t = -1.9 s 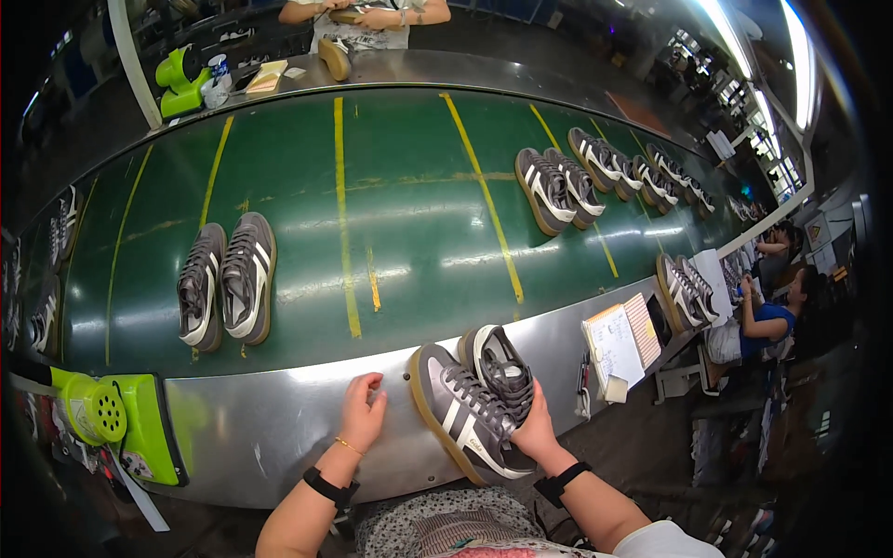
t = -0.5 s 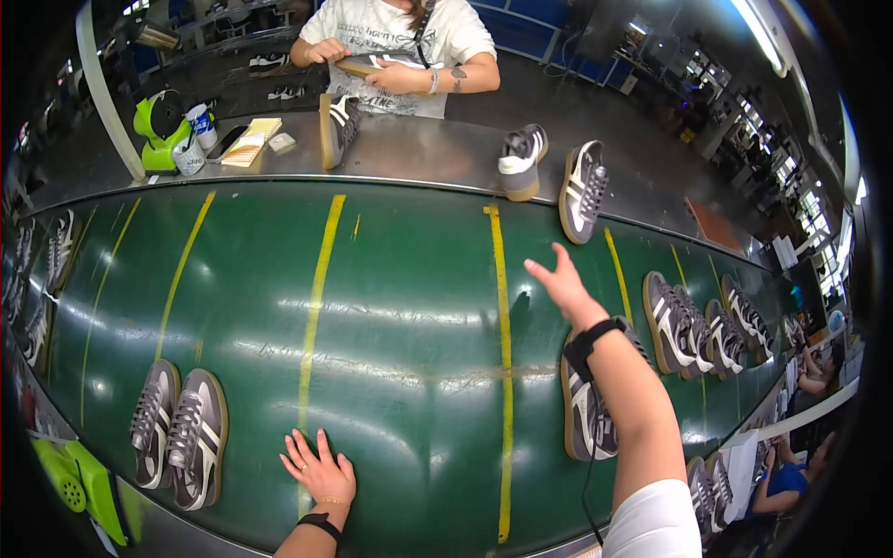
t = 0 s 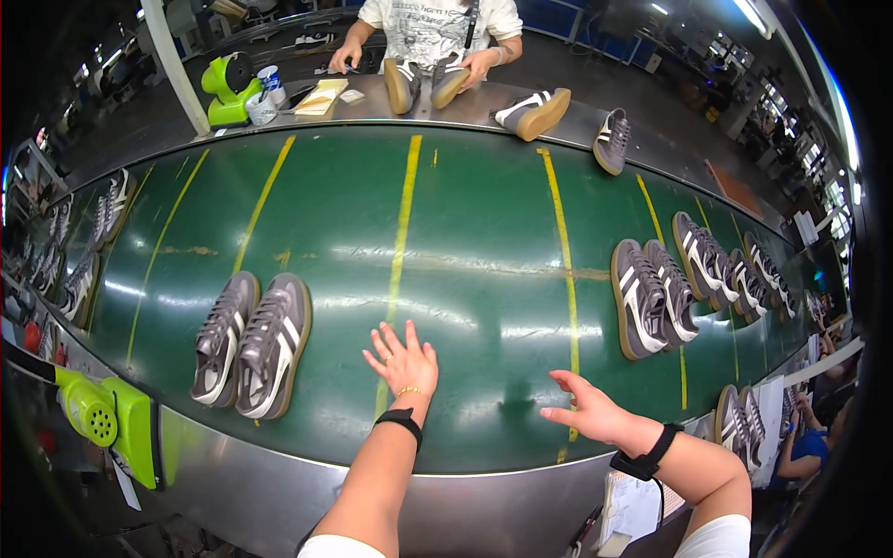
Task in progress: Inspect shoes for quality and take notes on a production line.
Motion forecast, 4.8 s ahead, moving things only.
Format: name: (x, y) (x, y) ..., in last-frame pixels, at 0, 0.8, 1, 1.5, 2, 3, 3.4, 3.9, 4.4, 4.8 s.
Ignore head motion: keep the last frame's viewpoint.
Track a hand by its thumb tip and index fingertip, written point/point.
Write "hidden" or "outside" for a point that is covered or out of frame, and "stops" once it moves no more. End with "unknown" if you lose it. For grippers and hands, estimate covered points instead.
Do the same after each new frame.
grey sneaker with white stripes: (223, 339) (258, 338) (290, 371) (480, 515) (476, 515) (512, 539) (502, 537) (515, 542) (512, 537) (507, 530)
grey sneaker with white stripes: (274, 346) (313, 346) (342, 369) (525, 492) (559, 499) (579, 510) (575, 510) (580, 504) (574, 510) (570, 505)
left hand: (423, 350)/(403, 323) (312, 412)/(303, 370) (362, 429)/(354, 398) outside/(484, 552) (449, 537)/(452, 512) (488, 546)/(500, 530) (483, 557)/(485, 532) outside/(489, 532) outside/(471, 522) outside/(471, 527)
right hand: (544, 411)/(553, 373) (517, 543)/(531, 509) outside/(523, 530) (525, 527)/(556, 485) (554, 523)/(547, 500) (564, 537)/(554, 522) (562, 540)/(555, 521) (575, 530)/(564, 514) (564, 549)/(590, 501) (561, 543)/(590, 506)

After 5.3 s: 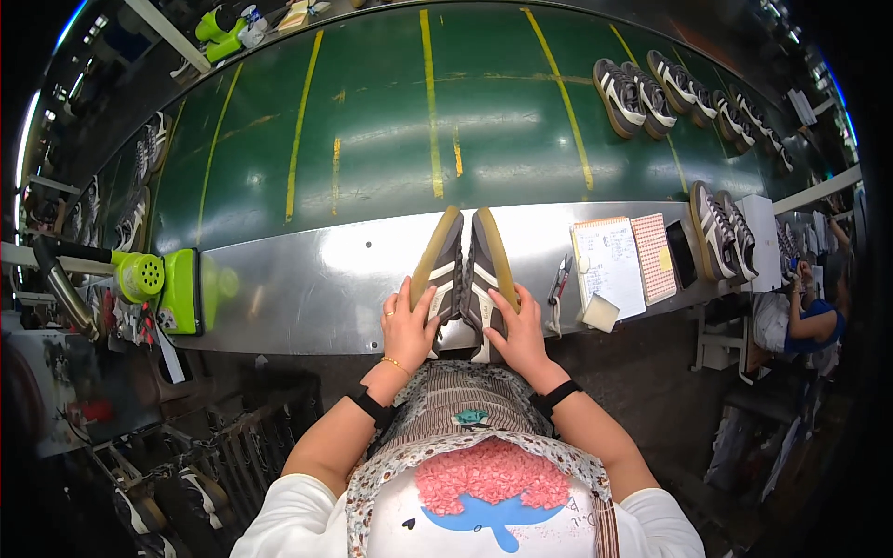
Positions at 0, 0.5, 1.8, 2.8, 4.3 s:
grey sneaker with white stripes: (441, 276) (436, 276) (458, 268) (399, 285) (387, 265)
grey sneaker with white stripes: (487, 279) (493, 280) (525, 270) (469, 261) (469, 261)
small white cleaning eraser: (583, 264) (583, 264) (583, 264) (565, 254) hidden
left hand: (432, 320)/(427, 285) (413, 278)/(415, 268) (430, 263)/(463, 257) (367, 281)/(407, 286) (391, 310)/(389, 227)
right hand: (492, 330)/(501, 290) (517, 293)/(521, 275) (548, 268)/(519, 259) (548, 271)/(562, 263) (386, 257)/(394, 248)

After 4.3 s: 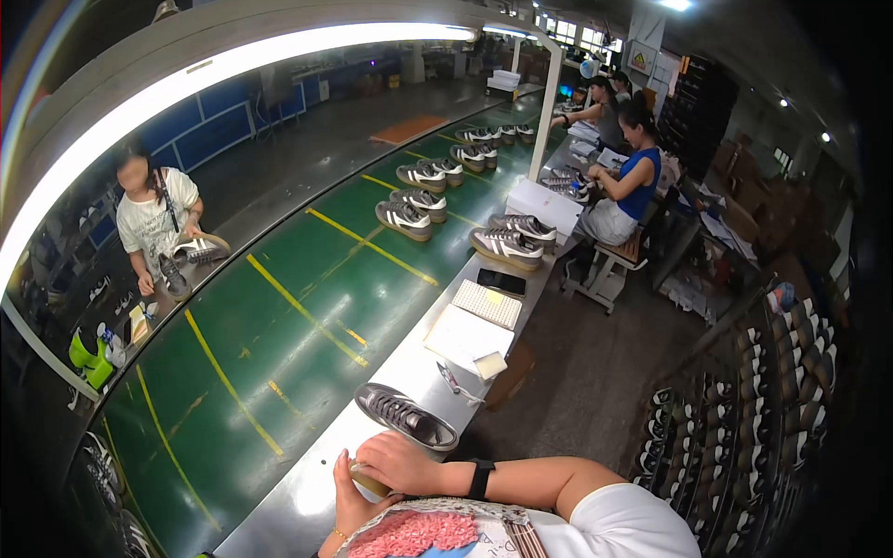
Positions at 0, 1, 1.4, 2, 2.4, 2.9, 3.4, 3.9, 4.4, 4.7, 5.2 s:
grey sneaker with white stripes: (371, 477) (411, 488) (412, 498) (417, 496) (417, 497) (420, 492) (428, 500) (418, 494) (429, 493) (418, 493) (387, 468)
small white cleaning eraser: hidden (437, 487) (434, 484) (456, 486) (457, 483) (469, 484) (490, 499) (459, 487) (510, 488) (457, 487) (469, 444)
left hand: (406, 499)/(346, 455) (447, 510)/(383, 479) (460, 518)/(414, 487) (466, 519)/(425, 489) (478, 522)/(429, 491) (475, 521)/(426, 490) (458, 524)/(429, 494) (462, 518)/(428, 489) (474, 522)/(425, 492) (474, 521)/(424, 490) (448, 518)/(412, 498)
right hand: (365, 470)/(364, 461) (436, 494)/(442, 487) (432, 495)/(434, 485) (455, 499)/(454, 489) (453, 495)/(456, 487) (454, 495)/(459, 488) (471, 503)/(474, 496) (452, 498)/(456, 492) (497, 504)/(507, 497) (444, 495)/(450, 489) (454, 441)/(445, 457)

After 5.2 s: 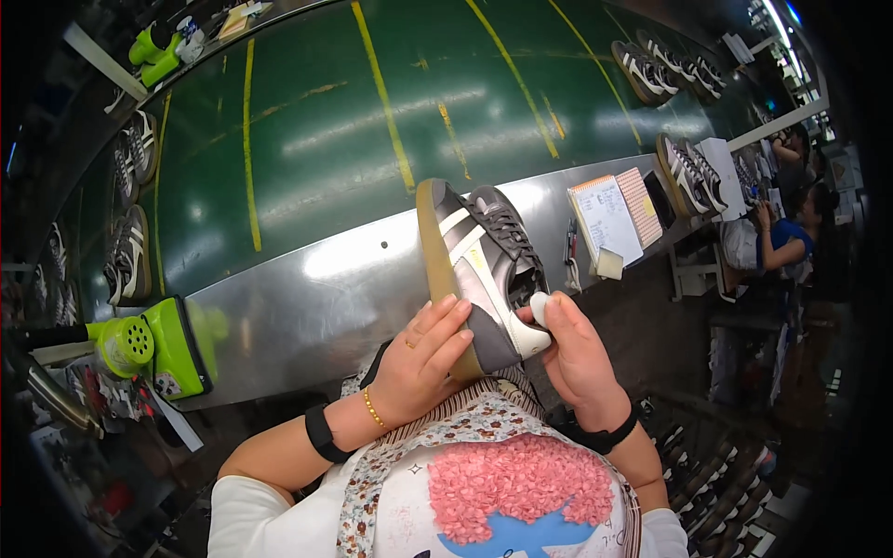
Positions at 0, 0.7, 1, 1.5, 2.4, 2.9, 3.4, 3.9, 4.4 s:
grey sneaker with white stripes: (472, 279) (457, 262) (440, 247) (395, 247) (409, 254) (458, 139) (525, 59) stops
grey sneaker with white stripes: (511, 237) (511, 237) (511, 237) (511, 237) (465, 227) (506, 131) (552, 59) stops
small white cleaning eraser: (540, 308) (514, 326) (470, 314) hidden hidden hidden hidden hidden hidden
left hand: (470, 371)/(471, 330) (465, 356)/(458, 305) (398, 319)/(391, 296) (407, 277)/(378, 262) (419, 302)/(417, 303) (417, 285)/(414, 281) (423, 279)/(421, 270) (417, 294)/(418, 280) (413, 278)/(416, 259)
right hand: (552, 300)/(527, 308) (521, 319)/(515, 316) (471, 316)/(475, 313) (539, 248)/(532, 243) (454, 316)/(449, 294) (497, 197)/(509, 178) (467, 241)/(469, 217) (450, 343)/(451, 341) (458, 352)/(455, 354)

